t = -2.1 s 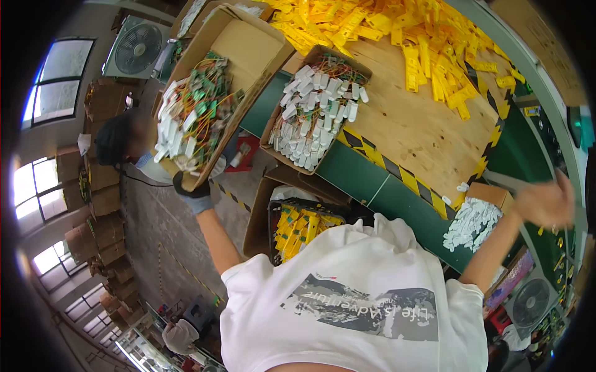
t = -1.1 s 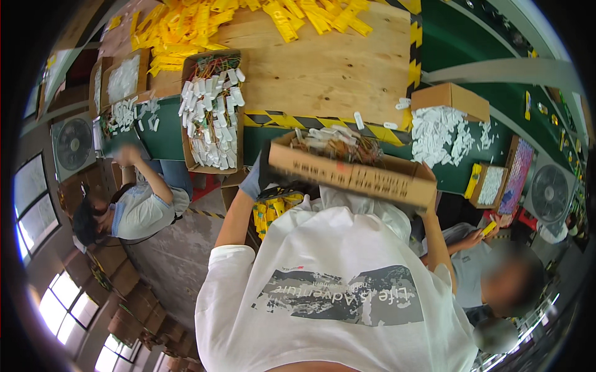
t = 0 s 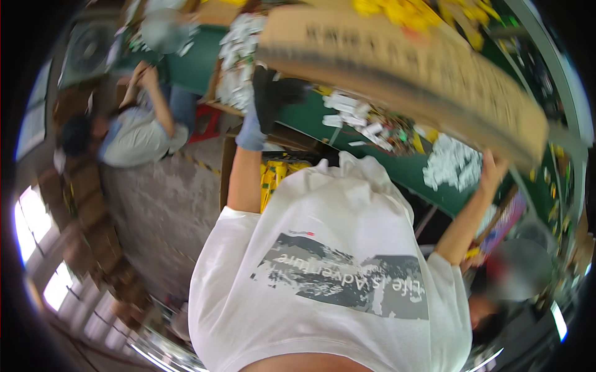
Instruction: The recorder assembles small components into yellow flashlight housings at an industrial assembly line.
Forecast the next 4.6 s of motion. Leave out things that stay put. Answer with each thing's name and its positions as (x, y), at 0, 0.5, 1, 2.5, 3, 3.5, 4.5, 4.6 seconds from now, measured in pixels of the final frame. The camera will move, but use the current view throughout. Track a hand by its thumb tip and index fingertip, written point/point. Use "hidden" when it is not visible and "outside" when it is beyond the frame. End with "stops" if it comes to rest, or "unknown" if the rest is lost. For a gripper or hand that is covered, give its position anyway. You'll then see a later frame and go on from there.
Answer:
shallow cardboard tray: (400, 79) (225, 56) (211, 48) (210, 26) stops
left hand: (256, 74)/(290, 67) (211, 137)/(211, 125) (189, 77)/(184, 75) (299, 187)/(299, 186) (312, 139)/(307, 133) (313, 109)/(315, 82) (292, 92)/(294, 74) (287, 100)/(286, 86)
right hand: (488, 141)/(495, 129) (396, 46)/(398, 30) (289, 167)/(287, 158) (296, 146)/(303, 149) (386, 207)/(392, 201) unknown

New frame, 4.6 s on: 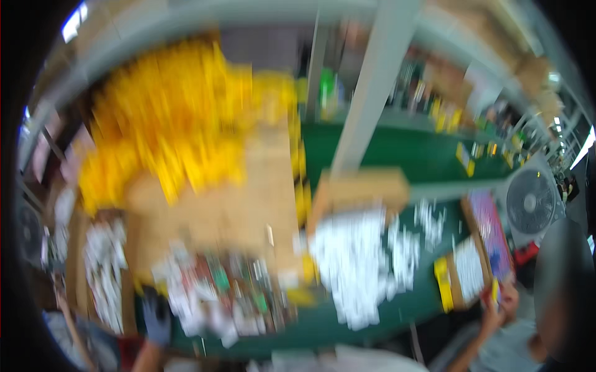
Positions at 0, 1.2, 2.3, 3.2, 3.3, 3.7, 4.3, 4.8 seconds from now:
strip of yellow and black tape: hidden (257, 116) (262, 116) (295, 119) (296, 118) (289, 119) stops
left hand: (156, 309)/(147, 295) (159, 174)/(145, 161) (240, 115)/(240, 108) (294, 117)/(294, 112) (295, 114)/(295, 109) (287, 110)/(282, 107) (280, 110)/(282, 103) (289, 124)/(293, 111)

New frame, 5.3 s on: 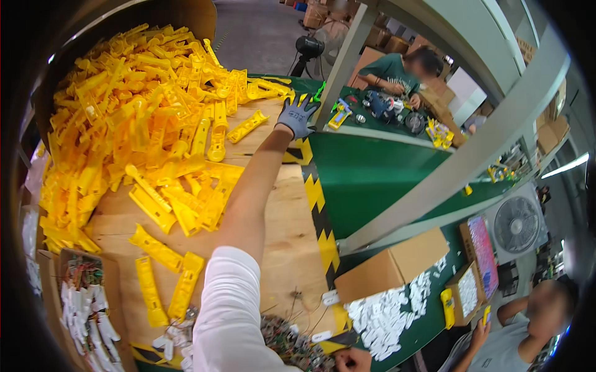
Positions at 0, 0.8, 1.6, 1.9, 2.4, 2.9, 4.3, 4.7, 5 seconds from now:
bunch of yellow flashlight housings: (163, 126) (199, 166) (162, 136) (155, 134) (159, 172) (162, 186) (201, 184) (198, 213) (224, 212)
yellow flashlight housing: hidden hidden hidden hidden (296, 279) (333, 316) stops
left hand: (314, 130)/(316, 106) (253, 143)/(246, 152) (219, 105)/(217, 84) (195, 110)/(188, 90) (201, 103)/(211, 95) (150, 130)/(150, 105) (188, 116)/(182, 108) (230, 146)/(227, 149) (281, 128)/(279, 112)
right hand: (338, 358)/(339, 355) (338, 361)/(339, 359) (339, 359)/(340, 358) (337, 360)/(340, 358) (341, 357)/(343, 357) (383, 340)/(382, 337) (334, 364)/(336, 361) stops

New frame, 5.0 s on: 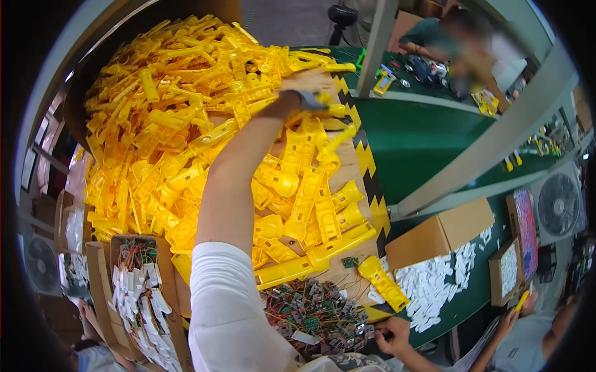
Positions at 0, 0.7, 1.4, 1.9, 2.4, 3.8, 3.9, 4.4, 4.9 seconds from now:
bunch of yellow flashlight housings: (284, 181) (248, 183) (279, 178) (258, 182) stops
yellow flashlight housing: hidden hidden hidden hidden (339, 147) (339, 367) (343, 369) (342, 369) (338, 370)
green circuit board with wired battery: hidden hidden hidden hidden hidden hidden hidden (372, 325) (401, 322)
left hand: (334, 97)/(330, 82) (212, 116)/(207, 105) (304, 108)/(302, 97) (319, 127)/(319, 108) (324, 176)/(322, 151) (337, 367)/(341, 353) (337, 369)/(340, 354) outside/(345, 358) outside/(340, 361)
right hand: (378, 332)/(381, 329) (377, 335)/(380, 331) (375, 326)/(377, 322) (406, 337)/(407, 335) (396, 344)/(397, 341) (413, 333)/(416, 325) (422, 323)/(428, 313) (379, 329)/(381, 319) (402, 323)/(407, 317)

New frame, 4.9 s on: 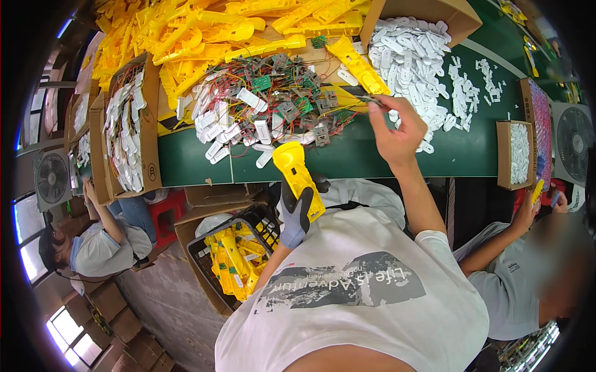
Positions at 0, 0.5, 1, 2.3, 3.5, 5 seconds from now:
yellow flashlight housing: (299, 179) (291, 95) (348, 101) (333, 111) outside (378, 127)
green circuit board with wired battery: (370, 100) (419, 86) (419, 84) (367, 133) (383, 139) (396, 119)
left hand: (310, 188)/(304, 169) (314, 119)/(279, 98) (371, 133)/(357, 103) (353, 146)/(335, 115) outside (371, 117)/(377, 118)
right hand: (372, 107)/(377, 97) (421, 91)/(426, 78) (423, 91)/(431, 86) (379, 141)/(384, 136) (385, 148)/(390, 144) (401, 129)/(405, 126)

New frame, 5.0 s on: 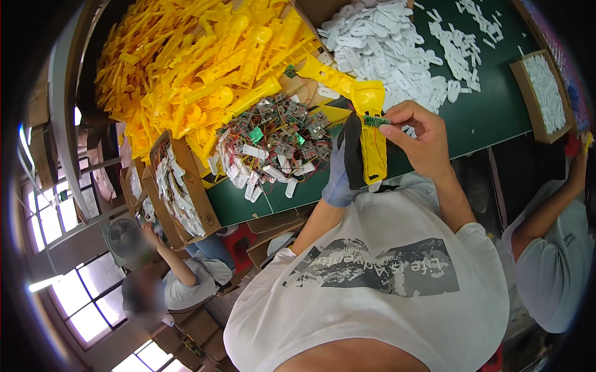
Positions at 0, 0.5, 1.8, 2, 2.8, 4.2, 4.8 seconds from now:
yellow flashlight housing: (372, 130) (385, 136) (387, 147) (383, 152) (382, 150) (379, 154) (374, 163)
green circuit board with wired battery: (375, 122) (392, 127) (387, 135) (384, 139) (385, 140) (378, 148) (365, 154)
small white oval plastic piece: hidden hidden hidden hidden hidden (403, 126) (387, 134)
left hand: (358, 126)/(370, 120) (370, 129)/(383, 122) (378, 138)/(384, 130) (375, 142)/(383, 137) (375, 149)/(375, 135) (369, 154)/(361, 132) (366, 159)/(354, 141)
right hand: (385, 130)/(389, 124) (399, 134)/(405, 131) (394, 138)/(399, 141) (392, 141)/(398, 145) (391, 144)/(394, 141) (411, 131)/(405, 120) (379, 147)/(378, 128)

